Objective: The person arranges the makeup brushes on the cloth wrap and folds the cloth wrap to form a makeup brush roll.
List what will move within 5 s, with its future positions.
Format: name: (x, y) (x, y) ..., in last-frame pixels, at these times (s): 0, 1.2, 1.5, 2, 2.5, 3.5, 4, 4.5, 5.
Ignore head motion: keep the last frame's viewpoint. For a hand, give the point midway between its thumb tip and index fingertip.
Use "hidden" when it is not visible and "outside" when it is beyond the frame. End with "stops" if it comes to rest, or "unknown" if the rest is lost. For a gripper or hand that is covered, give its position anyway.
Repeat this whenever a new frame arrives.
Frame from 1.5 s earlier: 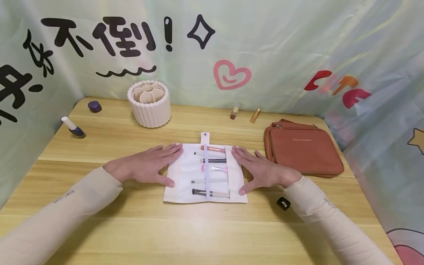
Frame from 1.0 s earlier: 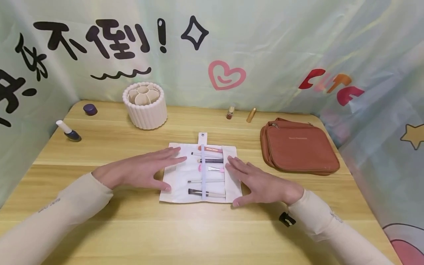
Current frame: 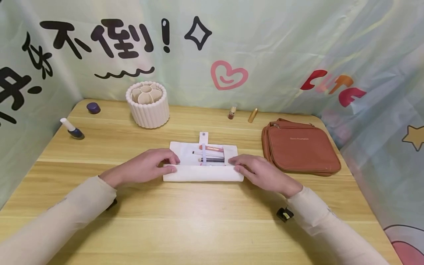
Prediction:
left hand: (178, 170) (180, 169) (180, 176) (176, 173) (178, 167) (178, 160) (179, 161) (181, 158) (206, 140)
right hand: (235, 168) (234, 169) (236, 177) (237, 172) (236, 164) (236, 156) (230, 162) (223, 161) (221, 161)

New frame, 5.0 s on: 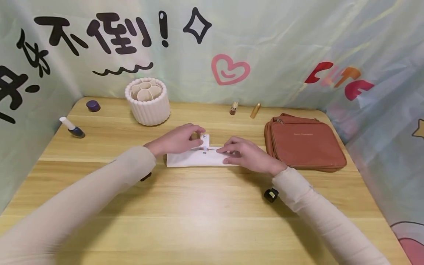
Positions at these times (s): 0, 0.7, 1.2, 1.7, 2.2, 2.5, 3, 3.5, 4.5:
left hand: (207, 137) (210, 148) (209, 152) (208, 152) (209, 156) (208, 157) (207, 151) (206, 151) (198, 160)
right hand: (223, 159) (223, 158) (223, 158) (223, 158) (222, 158) (222, 159) (222, 158) (222, 159) (215, 160)

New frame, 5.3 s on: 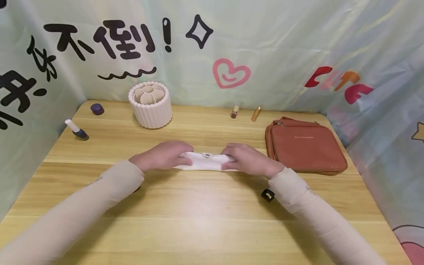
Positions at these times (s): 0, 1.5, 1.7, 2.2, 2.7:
left hand: (193, 163) (181, 163) (177, 164) (177, 162) (176, 160)
right hand: (223, 165) (233, 167) (239, 167) (242, 166) (242, 164)

